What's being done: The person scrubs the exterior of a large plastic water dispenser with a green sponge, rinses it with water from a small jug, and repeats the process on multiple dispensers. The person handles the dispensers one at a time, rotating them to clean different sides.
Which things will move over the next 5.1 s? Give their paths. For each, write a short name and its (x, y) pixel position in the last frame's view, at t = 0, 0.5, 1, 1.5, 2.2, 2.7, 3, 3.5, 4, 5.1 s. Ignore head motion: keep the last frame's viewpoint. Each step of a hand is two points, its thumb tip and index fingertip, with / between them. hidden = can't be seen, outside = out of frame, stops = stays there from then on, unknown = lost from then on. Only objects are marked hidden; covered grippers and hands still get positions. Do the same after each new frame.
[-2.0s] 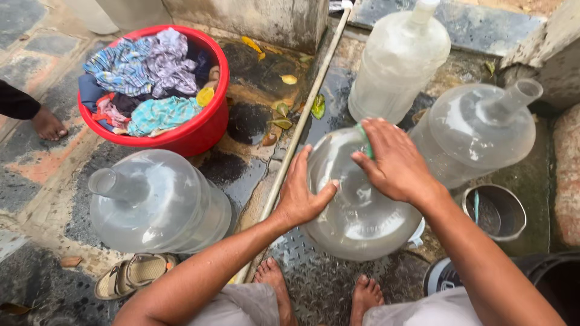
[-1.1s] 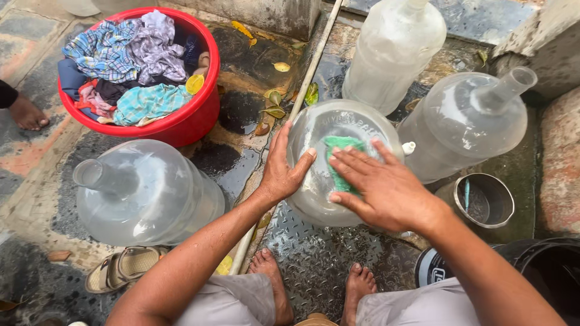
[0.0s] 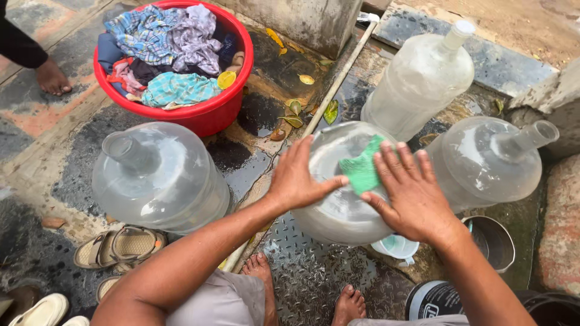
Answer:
clear plastic water dispenser with tap: (349, 186) (380, 203) (389, 219) (370, 183) (389, 192) (369, 213) (374, 210) (391, 186) (388, 186) (387, 173)
green scrubbing sponge: (363, 168) (374, 160) (364, 166) (334, 191) (373, 165) (363, 157) (374, 142) (348, 134) (380, 151) (372, 168)
left hand: (345, 183)/(312, 133) (369, 205)/(330, 133) (363, 196)/(333, 140) (330, 144)/(325, 123) (358, 177)/(362, 155) (364, 129)/(368, 124) (371, 148)/(370, 127) (362, 169)/(347, 137) (363, 193)/(363, 150) (337, 175)/(333, 164)
right hand: (364, 195)/(376, 151) (361, 176)/(371, 136) (374, 177)/(373, 155) (342, 242)/(341, 188) (392, 168)/(392, 146) (374, 178)/(389, 153) (387, 169)/(391, 148) (402, 162)/(426, 134) (386, 184)/(382, 167) (382, 184)/(379, 165)

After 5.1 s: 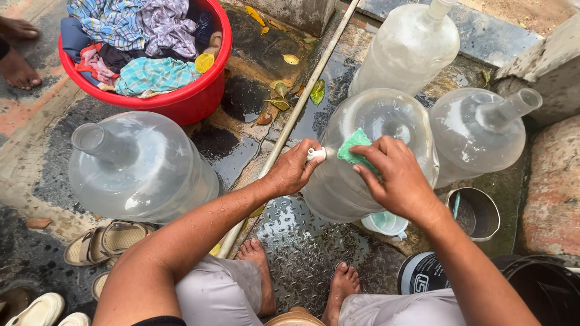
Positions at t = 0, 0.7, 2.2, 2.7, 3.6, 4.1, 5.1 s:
clear plastic water dispenser with tap: (372, 154) (365, 142) (324, 123) (331, 125) (330, 131) (321, 130) (322, 146)
green scrubbing sponge: (356, 149) (444, 148) (375, 140) (370, 116) (328, 172) (347, 167) (397, 169)
left hand: (322, 159)/(318, 148) (309, 160)/(304, 151) (315, 158)/(318, 159) (315, 161)/(309, 148) (315, 193)/(317, 170) (330, 206)/(350, 156) (315, 188)/(325, 131)
right hand: (367, 165)/(363, 146) (453, 152)/(452, 154) (361, 148)/(375, 121) (351, 147)/(372, 109) (336, 179)/(330, 173) (342, 180)/(348, 168) (417, 168)/(411, 164)

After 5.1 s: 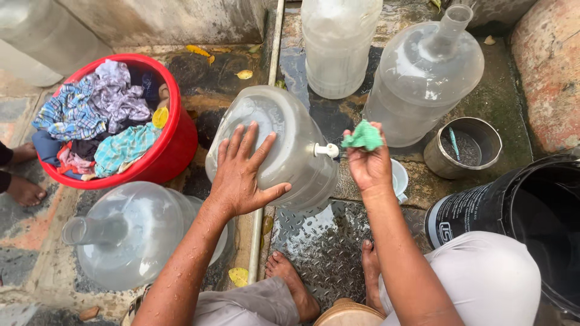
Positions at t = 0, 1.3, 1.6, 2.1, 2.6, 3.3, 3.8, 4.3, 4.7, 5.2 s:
clear plastic water dispenser with tap: (276, 149) (276, 146) (273, 147) (274, 140) (273, 147) (265, 152) (270, 145) (297, 147) (298, 134) (333, 144)
green scrubbing sponge: (362, 137) (339, 138) (322, 141) (373, 177) (297, 144) (311, 151) (292, 158) (310, 136) (325, 117) (322, 101)
left hand: (287, 189)/(273, 135) (292, 175)/(265, 128) (296, 166)/(262, 125) (302, 170)/(272, 124) (286, 178)/(253, 125) (273, 177)/(233, 123) (282, 168)/(249, 112) (295, 205)/(319, 142) (307, 189)/(315, 127) (320, 206)/(349, 170)
right hand: (380, 128)/(374, 126) (340, 136)/(330, 135) (329, 140)/(321, 153) (370, 182)/(372, 182) (292, 172)/(298, 150) (305, 165)/(311, 144) (278, 187)/(290, 152) (297, 84)/(301, 73) (321, 190)/(320, 135) (329, 152)/(321, 111)

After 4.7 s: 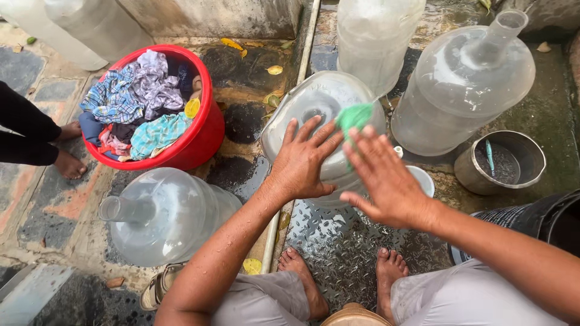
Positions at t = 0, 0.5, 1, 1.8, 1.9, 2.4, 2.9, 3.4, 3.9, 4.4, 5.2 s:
clear plastic water dispenser with tap: (324, 136) (360, 149) (367, 164) (336, 107) (333, 117) (342, 157) (332, 162) (328, 143) (322, 145) (311, 174) (281, 207)
green scrubbing sponge: (354, 120) (353, 104) (380, 95) (405, 82) (409, 105) (403, 126) (389, 138) (380, 128) (370, 117) (342, 125) (306, 165)
left hand: (329, 191)/(343, 130) (340, 209)/(375, 177) (345, 215)/(369, 195) (264, 145)/(257, 114) (260, 138)/(266, 110) (279, 147)/(293, 135) (284, 154)/(279, 144) (299, 169)/(283, 138) (348, 95)/(336, 84) (307, 174)/(301, 159) (229, 213)/(217, 192)
right hand: (344, 194)/(348, 139) (355, 157)/(351, 114) (372, 145)/(381, 103) (440, 91)/(399, 87) (434, 85)/(392, 88) (400, 127)/(385, 122) (391, 134)/(381, 134) (396, 185)/(396, 187) (369, 135)/(375, 120) (355, 144)/(350, 125) (320, 181)/(308, 166)

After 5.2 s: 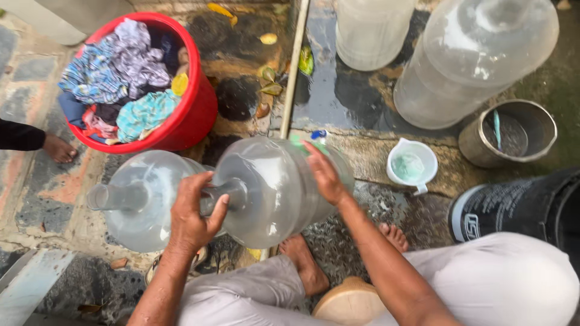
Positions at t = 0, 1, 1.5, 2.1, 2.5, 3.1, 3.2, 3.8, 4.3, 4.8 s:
clear plastic water dispenser with tap: (279, 190) (340, 158) (300, 162) (313, 161) (317, 133) (334, 121) (334, 121) (322, 126) (318, 131) (315, 129)
green scrubbing sponge: (304, 143) (380, 103) (341, 139) (439, 181) (425, 184) hidden hidden hidden outside outside
small white plastic jug: (411, 165) (411, 165) (411, 165) (411, 165) (406, 163) (432, 13) outside outside (577, 223) outside
left hand: (224, 198)/(210, 177) (334, 169)/(344, 149) (234, 146)/(218, 132) (257, 132)/(238, 115) (337, 116)/(327, 84) (405, 76)/(391, 52) (413, 79)/(397, 57) (338, 78)/(323, 67) stops
right hand: (319, 160)/(306, 144) (385, 115)/(384, 101) (317, 149)/(330, 126) (446, 170)/(455, 170) (428, 146)/(429, 144) (425, 35)/outside (405, 32)/(406, 2) outside (579, 213)/(576, 214) outside

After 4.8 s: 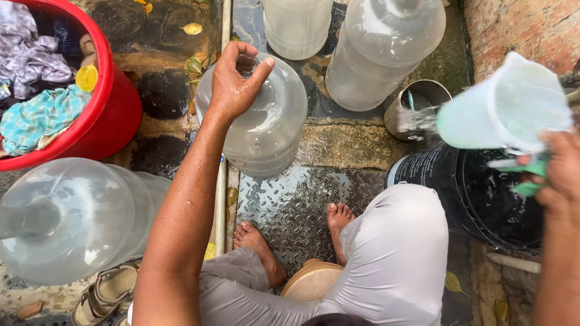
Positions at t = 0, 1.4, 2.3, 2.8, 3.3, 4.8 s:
clear plastic water dispenser with tap: (254, 116) (259, 99) (268, 115) (266, 119) (216, 141) (225, 175)
green scrubbing sponge: (531, 177) (363, 153) (336, 82) (308, 81) hidden hidden
small white plastic jug: (503, 110) (364, 140) stops
left hand: (270, 63)/(253, 53) (261, 85)/(244, 71) (298, 74)/(274, 63) (318, 88)/(305, 71) (132, 141)/(114, 141) (107, 152)/(111, 155)
right hand: (534, 134)/(527, 125) (317, 156)/(315, 153) (333, 64)/(327, 68) (313, 84)/(308, 65) (281, 115)/(292, 107) (295, 144)/(297, 137)

